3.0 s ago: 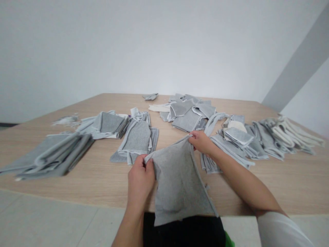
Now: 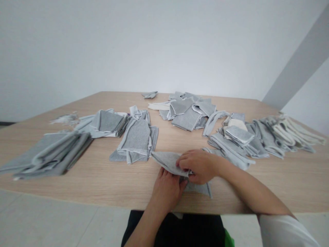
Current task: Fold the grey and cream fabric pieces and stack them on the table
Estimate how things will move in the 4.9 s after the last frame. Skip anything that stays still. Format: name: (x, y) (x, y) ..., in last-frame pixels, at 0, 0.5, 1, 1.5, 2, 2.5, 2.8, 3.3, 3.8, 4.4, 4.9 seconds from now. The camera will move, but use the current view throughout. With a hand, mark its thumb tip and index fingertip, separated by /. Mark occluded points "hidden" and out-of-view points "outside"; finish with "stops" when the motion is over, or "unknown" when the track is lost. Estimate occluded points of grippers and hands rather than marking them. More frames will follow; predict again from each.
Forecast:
light grey fabric piece: (179, 172) (174, 172) (176, 178) (184, 177) (183, 169) (183, 167) (184, 166) (180, 163) (175, 171) (175, 172) (178, 173)
left hand: (184, 182)/(182, 170) (162, 173)/(165, 155) (168, 169)/(169, 168) (167, 168)/(167, 166) (171, 180)/(175, 174) (175, 175)/(174, 172) (181, 177)/(179, 177) (177, 183)/(180, 181) (184, 192)/(186, 186) (183, 191)/(184, 187) (180, 188)/(183, 185)
right hand: (189, 179)/(185, 177) (185, 189)/(183, 184) (185, 181)/(186, 180) (175, 224)/(176, 201) (168, 217)/(176, 196) (171, 218)/(173, 187) (171, 221)/(173, 194) (176, 186)/(175, 183) (177, 169)/(174, 156) (177, 169)/(178, 163) (178, 168)/(179, 166)

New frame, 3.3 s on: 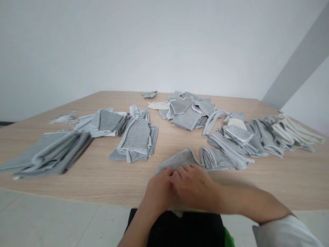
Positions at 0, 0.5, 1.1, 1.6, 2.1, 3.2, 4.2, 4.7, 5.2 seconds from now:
light grey fabric piece: (180, 162) (175, 170) (175, 171) (178, 172) (179, 174) (168, 191) (163, 176) (166, 160) (165, 154)
left hand: (177, 181)/(180, 180) (184, 190)/(185, 185) (182, 189)/(184, 186) (180, 186)/(183, 184) (156, 169)/(155, 160) (160, 171)/(161, 163) (163, 169)/(161, 161) (165, 172)/(162, 161) (160, 168)/(155, 159)
right hand: (176, 184)/(175, 181) (176, 168)/(174, 155) (177, 168)/(178, 162) (177, 167)/(179, 164) (178, 161)/(180, 158) (167, 175)/(169, 171) (166, 167)/(163, 167) (171, 157)/(168, 154) (169, 163)/(167, 156)

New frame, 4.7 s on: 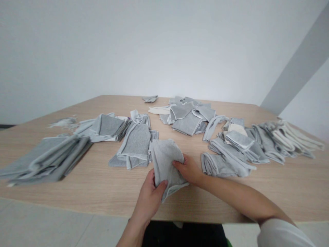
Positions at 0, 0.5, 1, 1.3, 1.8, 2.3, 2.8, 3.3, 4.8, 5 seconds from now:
light grey fabric piece: (167, 167) (166, 160) (169, 159) (172, 159) (169, 160) (160, 154) (159, 147) stops
grey white-edged fabric piece: (187, 124) (187, 124) (187, 124) (187, 124) (187, 124) (187, 124) (187, 124) (187, 124) (181, 159) (182, 166)
left hand: (167, 180)/(163, 167) (161, 176)/(156, 165) (165, 177)/(156, 166) (166, 179)/(159, 167) (166, 179)/(158, 166) (167, 180)/(161, 167) (175, 188)/(174, 169) (175, 190)/(175, 175) (176, 184)/(166, 168) (170, 186)/(166, 169)

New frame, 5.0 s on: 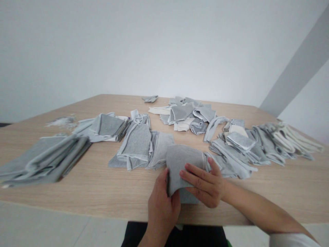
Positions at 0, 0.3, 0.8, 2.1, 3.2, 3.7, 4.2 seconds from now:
grey white-edged fabric piece: (185, 168) (182, 177) (195, 175) (172, 175) (180, 181) (178, 182) (190, 203)
left hand: (173, 187)/(168, 170) (162, 189)/(164, 174) (151, 188)/(151, 181) (148, 179)/(148, 171) (192, 198)/(194, 180) (197, 202)/(193, 182) (180, 193)/(180, 175)
right hand: (191, 188)/(187, 187) (201, 193)/(193, 193) (247, 154)/(254, 145) (196, 151)/(192, 151) (190, 178)/(190, 191) (191, 178)/(193, 192) (193, 193)/(188, 192)

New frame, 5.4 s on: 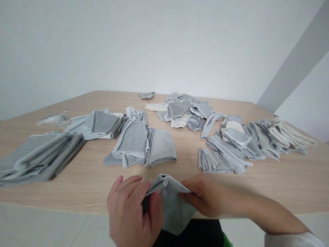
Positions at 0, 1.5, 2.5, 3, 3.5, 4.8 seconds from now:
grey white-edged fabric piece: (172, 201) (165, 161) (170, 122) (156, 145) (160, 144) (160, 144)
left hand: (154, 190)/(150, 182) (160, 174)/(156, 167) (172, 181)/(170, 174) stops

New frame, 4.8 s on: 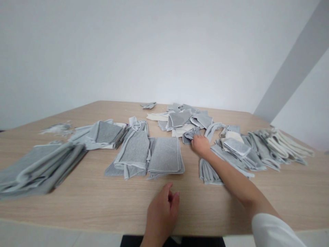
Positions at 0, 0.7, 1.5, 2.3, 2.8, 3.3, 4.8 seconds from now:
darker grey fabric piece: (191, 136) (192, 152) (191, 156) (187, 146) (197, 175) (191, 185) (188, 192)
left hand: (174, 193)/(173, 185) (176, 193)/(174, 185) (176, 193)/(174, 185) (185, 198)/(159, 174) (185, 194)/(158, 172) (168, 193)/(166, 183) (157, 183)/(151, 172)
right hand: (194, 140)/(195, 141) (190, 166)/(191, 168) (190, 148)/(190, 149) (199, 134)/(197, 132) (218, 157)/(211, 150) (207, 163)/(202, 160) (195, 163)/(193, 169)

